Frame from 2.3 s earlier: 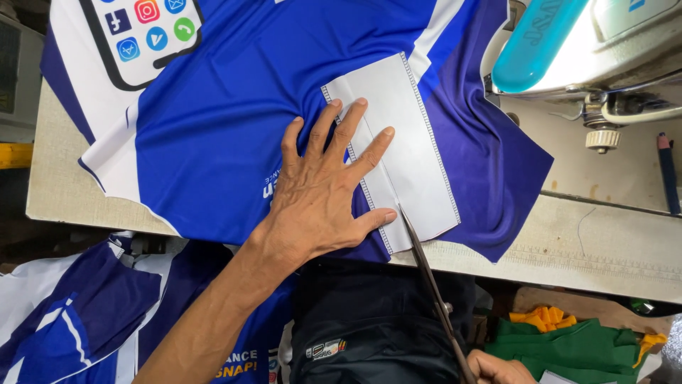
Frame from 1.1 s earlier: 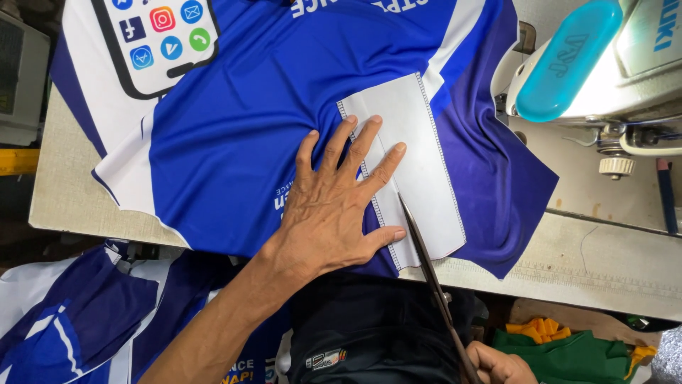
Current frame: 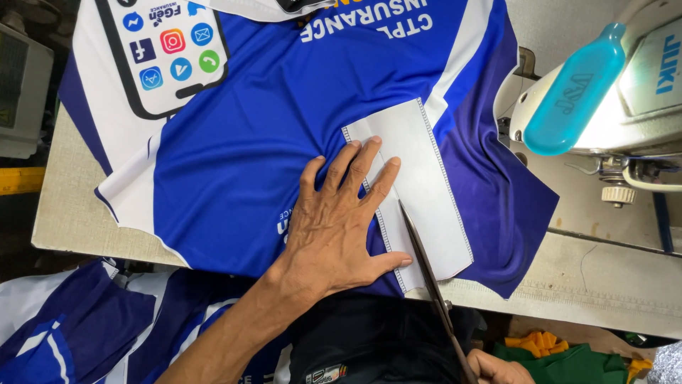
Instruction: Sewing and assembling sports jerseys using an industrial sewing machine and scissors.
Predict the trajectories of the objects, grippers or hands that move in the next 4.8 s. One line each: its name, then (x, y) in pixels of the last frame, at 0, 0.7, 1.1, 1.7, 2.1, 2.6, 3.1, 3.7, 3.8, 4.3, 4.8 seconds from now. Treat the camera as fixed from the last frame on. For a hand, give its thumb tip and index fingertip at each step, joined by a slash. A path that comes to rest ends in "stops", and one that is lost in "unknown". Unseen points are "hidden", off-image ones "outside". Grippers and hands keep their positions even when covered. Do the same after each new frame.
large metal tailor's scissors: (440, 305) (438, 294) (432, 281) (431, 273) (433, 276) (434, 277) (434, 272) stops
left hand: (409, 259)/(396, 162) (409, 261)/(390, 157) (408, 263)/(380, 156) (406, 268)/(375, 191) (405, 270)/(375, 188) (385, 208)/(379, 140) stops
right hand: (466, 375)/(483, 382) (466, 365)/(480, 376) (454, 371)/(472, 363) (446, 366)/(469, 354) (468, 344)/(472, 354) (465, 355)/(475, 356) (453, 365)/(471, 350) (464, 348)/(476, 351) (471, 343)/(477, 351) (470, 344)/(478, 351) (449, 363)/(475, 347)

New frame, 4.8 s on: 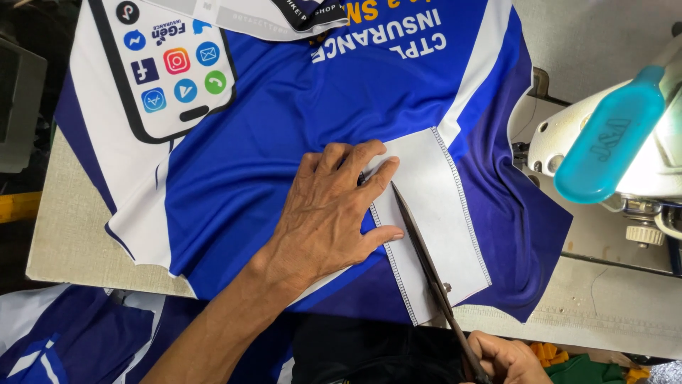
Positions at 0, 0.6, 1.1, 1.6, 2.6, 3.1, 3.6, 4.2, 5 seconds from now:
large metal tailor's scissors: (439, 289) (439, 289) (527, 314) (672, 259) outside stops
blue printed jersey with white placket: (318, 147) (319, 147) (324, 146) (356, 168) (388, 220) (383, 221) (394, 218) (402, 224) (400, 209)
left hand: (399, 238)/(392, 163) (400, 239)/(393, 164) (398, 240)/(398, 166) (428, 248)/(403, 186) (510, 216)/(520, 192) (517, 154)/(508, 155) (524, 190)/(527, 195) (465, 105)/(498, 82) (340, 167)/(308, 91)
right hand: outside/(483, 370) outside/(483, 371) (549, 373)/(543, 378) (606, 267)/(625, 242) (470, 346)/(475, 308) (468, 349)/(478, 320) (465, 347)/(476, 316) (465, 350)/(478, 316) (515, 297)/(512, 258)

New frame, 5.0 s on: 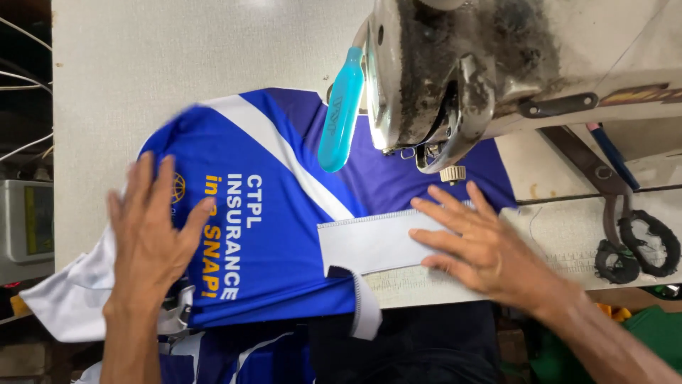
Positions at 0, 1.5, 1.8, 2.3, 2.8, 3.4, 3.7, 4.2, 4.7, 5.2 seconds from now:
blue printed jersey with white placket: (279, 219) (278, 204) (276, 208) (279, 213) (286, 214) (286, 213) (286, 214) (286, 212) stops
left hand: (219, 202)/(182, 155) (62, 203)/(22, 198) (162, 216)/(135, 195) (181, 257)/(119, 231) (330, 271)/(318, 234) (360, 245)/(345, 244) (371, 235)/(362, 232) (371, 217)/(354, 196) (356, 205)/(355, 202) (343, 212)/(360, 214)
right hand: (426, 265)/(409, 230) (423, 314)/(439, 284) (414, 333)/(430, 292) (561, 235)/(584, 223) (503, 247)/(497, 238) (487, 248)/(469, 238) (453, 250)/(453, 222) (441, 193)/(469, 173) (448, 195)/(464, 182) (489, 198)/(462, 195)

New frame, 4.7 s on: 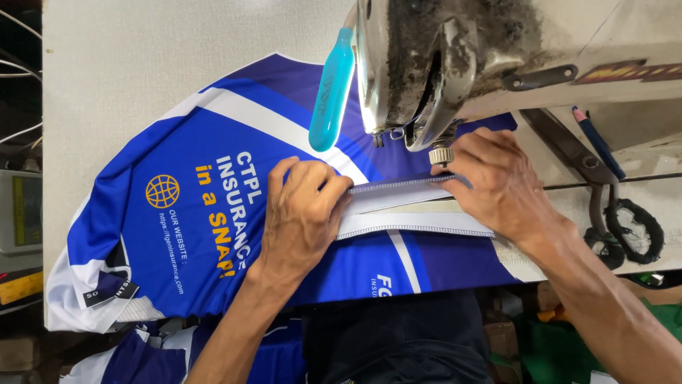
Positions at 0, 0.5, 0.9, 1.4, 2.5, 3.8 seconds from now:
left hand: (345, 191)/(345, 187) (333, 198)/(350, 199) (332, 201)/(350, 200) (359, 209)/(352, 206) (394, 247)/(402, 187) (435, 231)/(422, 176)
right hand: (437, 183)/(452, 170) (476, 185)/(449, 181) (506, 189)/(456, 182) (492, 194)/(464, 190) (425, 223)/(416, 184) (440, 254)/(461, 178)

